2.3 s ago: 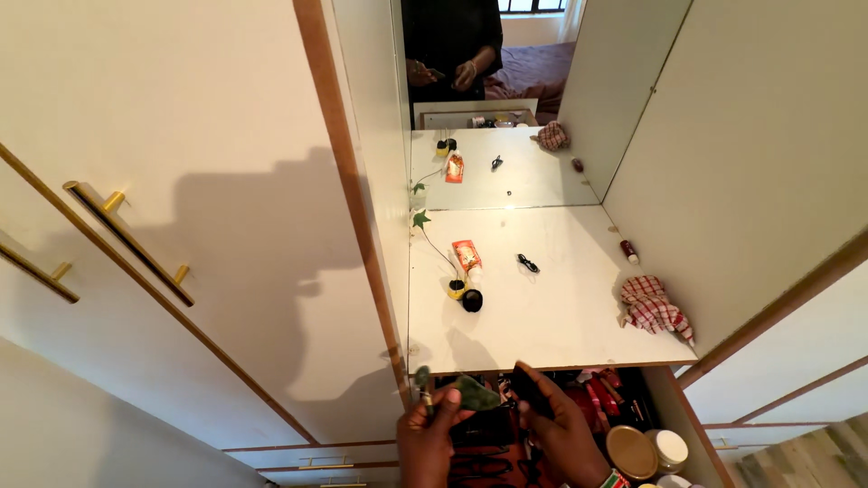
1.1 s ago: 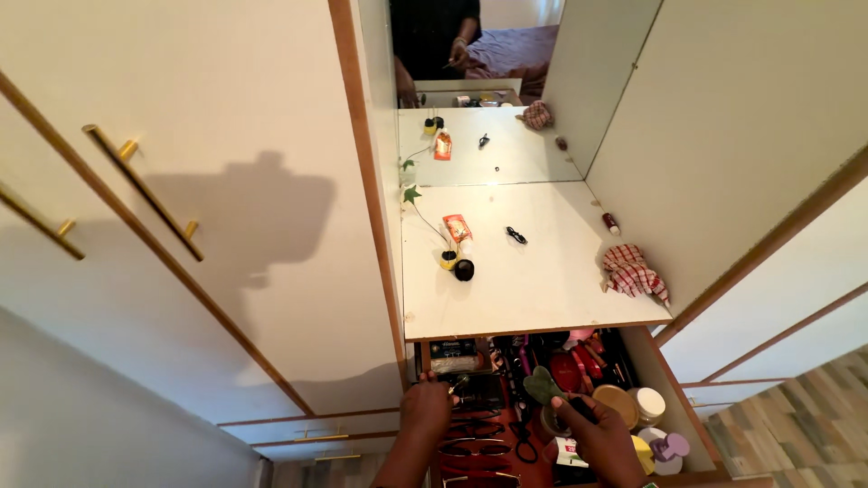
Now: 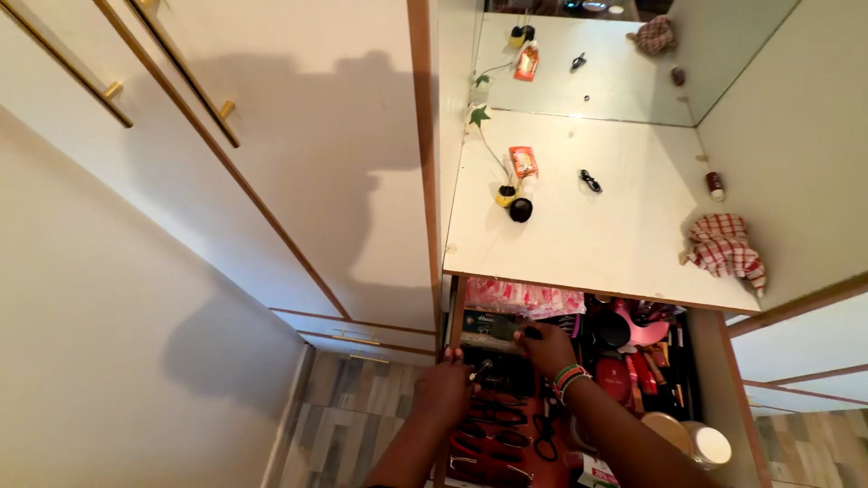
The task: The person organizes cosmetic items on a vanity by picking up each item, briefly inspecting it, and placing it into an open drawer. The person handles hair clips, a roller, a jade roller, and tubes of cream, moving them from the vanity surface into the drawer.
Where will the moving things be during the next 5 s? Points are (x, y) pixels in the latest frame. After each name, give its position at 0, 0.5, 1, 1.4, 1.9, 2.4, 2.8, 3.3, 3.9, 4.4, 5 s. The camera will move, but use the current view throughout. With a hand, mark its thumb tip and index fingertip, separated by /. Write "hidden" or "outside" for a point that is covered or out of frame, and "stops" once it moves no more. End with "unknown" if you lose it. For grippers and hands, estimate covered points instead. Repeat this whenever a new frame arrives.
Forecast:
jade roller: (476, 373) (478, 376) (477, 370) (482, 347) (492, 351) (499, 318) (499, 319) (497, 322) (495, 313) stops
small black cloth: (532, 333) (516, 329) (527, 340) (533, 369) (524, 381) (525, 358) (525, 342) (525, 324) (615, 360) (613, 369) (615, 372)
wood-trimmed vanity drawer: (586, 400) (590, 389) (590, 389) (590, 389) (590, 389) (590, 389) (590, 389) (590, 389) (590, 389) (581, 392) (567, 377)
left hand: (473, 387)/(471, 372) (478, 394)/(475, 378) (482, 386)/(475, 375) (489, 342)/(504, 344) (510, 362)/(508, 359) (484, 397)/(474, 364) (485, 397)/(478, 376) (482, 400)/(476, 379) (479, 392)/(464, 324) (472, 386)/(467, 320) (472, 364)/(472, 293)
right hand: (516, 335)/(521, 340) (501, 332)/(504, 322) (509, 339)/(508, 333) (515, 364)/(512, 356) (507, 381)/(505, 363) (511, 331)/(505, 321) (513, 333)/(503, 321) (527, 325)/(518, 313) (591, 352)/(593, 346) (590, 362)/(591, 353) (590, 363)/(597, 355)

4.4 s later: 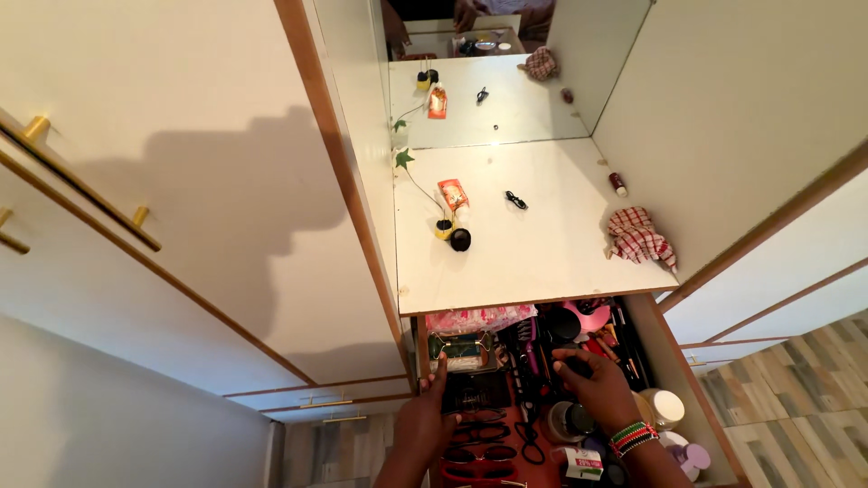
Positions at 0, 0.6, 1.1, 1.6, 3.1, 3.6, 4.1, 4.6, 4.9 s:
small yellow jar with black lid: (443, 229) (443, 229) (443, 229) (443, 229) (527, 338) (588, 396) (607, 431) (594, 442) (583, 454)
small round black jar: (460, 240) (460, 240) (460, 240) (460, 240) (551, 350) (612, 421) (634, 459) (627, 470) (613, 481)
small black cloth: (578, 366) (580, 369) (559, 345) (489, 250) (560, 356) (618, 427) (633, 467) (623, 477) outside
wood-trimmed vanity drawer: (556, 396) (540, 386) (540, 375) (546, 353) (545, 376) (551, 386) (554, 406) (547, 403) (547, 403)
left hand: (455, 421)/(435, 356) (450, 399)/(434, 328) (453, 382)/(429, 315) (458, 361)/(437, 298) (456, 399)/(455, 326) (454, 423)/(449, 351) (469, 443)/(450, 366) (585, 483)/(577, 410) (566, 481)/(591, 425)
right hand: (556, 365)/(555, 356) (557, 366)/(561, 357) (537, 345)/(540, 332) (473, 260)/(481, 234) (527, 357)/(532, 334) (581, 411)/(590, 397) (595, 448)/(617, 418) (587, 465)/(605, 426) (577, 477)/(587, 437)

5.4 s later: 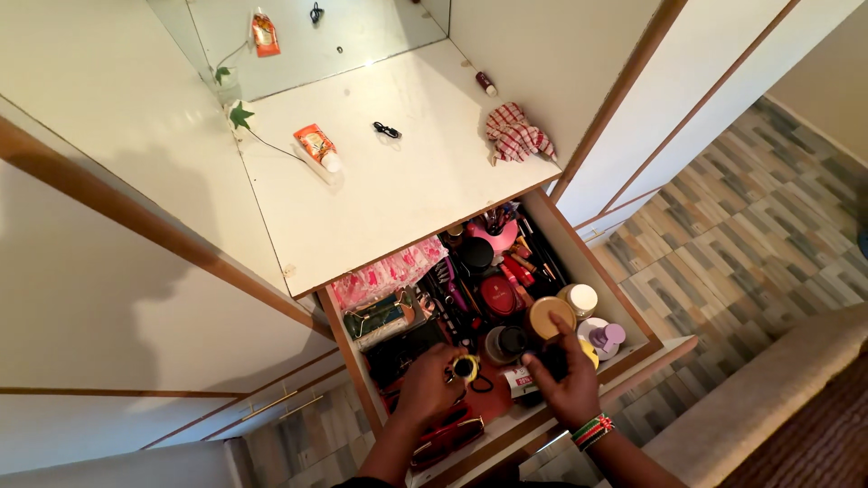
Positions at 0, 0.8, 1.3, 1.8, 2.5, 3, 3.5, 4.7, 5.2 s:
small yellow jar with black lid: (464, 367) (488, 397) (494, 399) (508, 401) stops
small round black jar: (552, 359) (565, 350) (562, 346) (562, 349) (561, 355) (552, 360) (486, 360) (491, 389) (490, 397)
small black cloth: (557, 367) (570, 358) (567, 354) (566, 357) (566, 363) (561, 366) (572, 356) (568, 356) (565, 355)
left hand: (464, 381)/(464, 352) (488, 410)/(494, 384) (484, 388)/(498, 375) (483, 397)/(495, 376) (476, 355)/(479, 348) (530, 390)/(545, 346) (501, 378)/(489, 341) (498, 419)/(495, 373) (470, 399)/(489, 376)
right hand: (526, 360)/(551, 313) (542, 342)/(566, 305) (539, 341)/(563, 304) (537, 343)/(561, 305) (535, 349)/(559, 307) (525, 365)/(555, 310) (556, 347)/(561, 314) (549, 346)/(549, 322) (545, 347)/(546, 324)

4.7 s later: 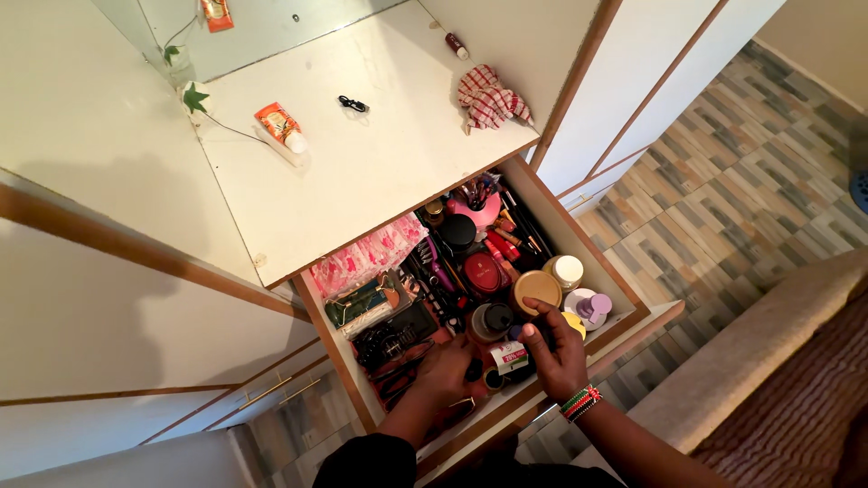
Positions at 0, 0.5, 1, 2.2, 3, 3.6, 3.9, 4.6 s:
small round black jar: (473, 369) (474, 375) (474, 378) (478, 388) (457, 388) stops
small black cloth: (545, 335) (542, 334) (542, 335) (543, 335) (546, 333) (547, 329) (544, 321) (516, 292)
wood-trimmed vanity drawer: (462, 305) (462, 305) (462, 305) (462, 305) (462, 305) (472, 313) (466, 310) (437, 298)
left hand: (481, 398)/(477, 352) (455, 379)/(473, 355) (457, 377)/(475, 363) (461, 382)/(485, 370) (405, 370)/(370, 329) (409, 376)/(370, 333) (401, 371)/(361, 329) (383, 354)/(347, 307)
right hand: (525, 327)/(526, 301) (522, 327)/(523, 304) (522, 326)/(523, 303) (523, 329)/(523, 305) (527, 325)/(525, 303) (531, 321)/(524, 299) (528, 312)/(522, 295) (500, 278)/(494, 263)

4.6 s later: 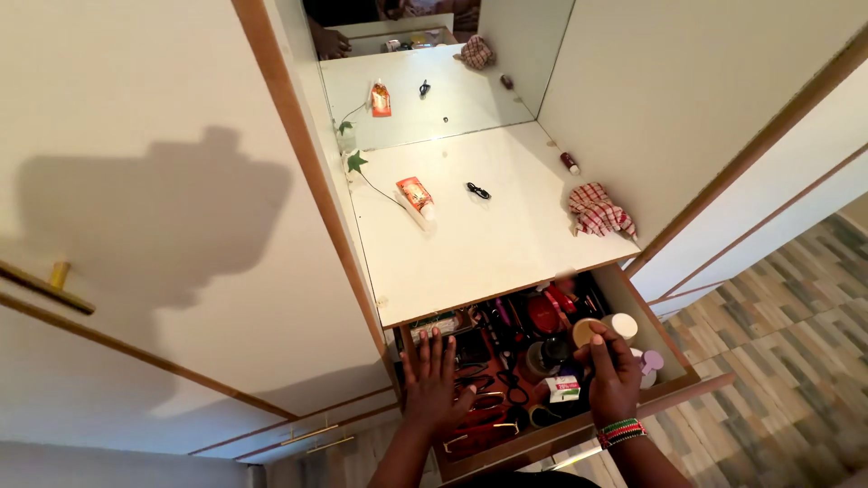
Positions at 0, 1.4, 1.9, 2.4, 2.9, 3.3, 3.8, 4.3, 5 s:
orange cream tube with white cap: (416, 197) (416, 197) (416, 197) (416, 197) (449, 182) (466, 230) (465, 265) (478, 288) (482, 282)
small black cloth: (610, 355) (557, 253) (481, 215) (463, 195) (480, 209) (512, 264) (564, 254) (553, 262) (561, 271)
wood-trimmed vanity drawer: (530, 348) (584, 302) stops
left hand: (474, 387)/(448, 338) (489, 296)/(438, 253) (478, 294)/(432, 251) (475, 298)/(431, 239) (434, 288)/(430, 266) (462, 301)/(432, 260) (461, 264)/(473, 257) (505, 284)/(503, 273) (487, 283)/(491, 272)
right hand: (598, 338)/(591, 326) (542, 252)/(536, 243) (471, 219)/(469, 205) (437, 200)/(454, 180) (464, 203)/(472, 205) (493, 260)/(495, 250) (566, 260)/(547, 231) (564, 257)/(523, 231) (578, 253)/(552, 233)

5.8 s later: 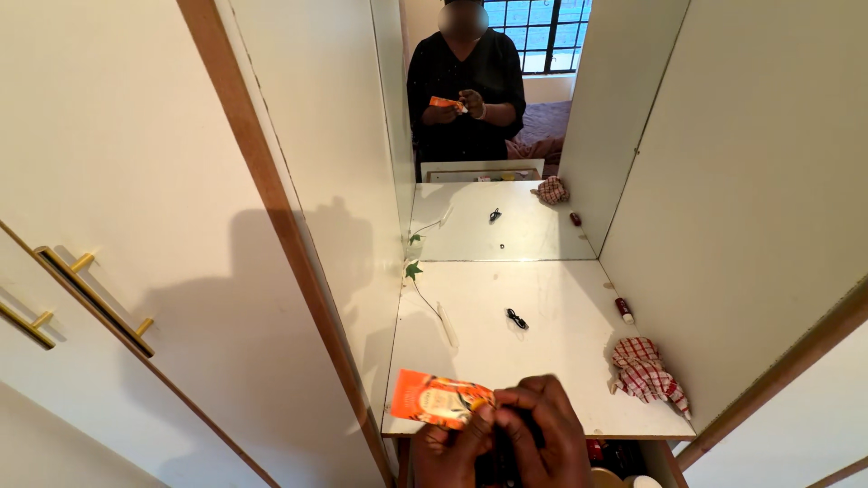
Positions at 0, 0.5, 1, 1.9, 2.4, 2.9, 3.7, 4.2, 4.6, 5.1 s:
orange cream tube with white cap: (443, 401) (457, 412) (459, 422) (448, 412) (466, 410) (487, 380) (514, 415) (490, 400) (514, 417) outside
small black cloth: (515, 423) (507, 403) (511, 420) (504, 413) (531, 400) (494, 428) (556, 396) (515, 429) (510, 454) (576, 477)
left hand: (487, 410)/(484, 402) (496, 416)/(490, 401) (500, 423)/(491, 404) (462, 402)/(466, 404) (487, 406)/(487, 398) (515, 461)/(497, 395) (514, 468)/(503, 412) (488, 455)/(469, 391) (496, 487)/(474, 411) outside/(482, 478)
right hand: (508, 415)/(506, 395) (520, 396)/(503, 388) (516, 416)/(494, 400) (510, 428)/(498, 412) (539, 418)/(528, 408) (525, 443)/(488, 413) (582, 357)/(537, 356) (526, 468)/(499, 388) (494, 462)/(491, 427) (563, 463)/(559, 441)

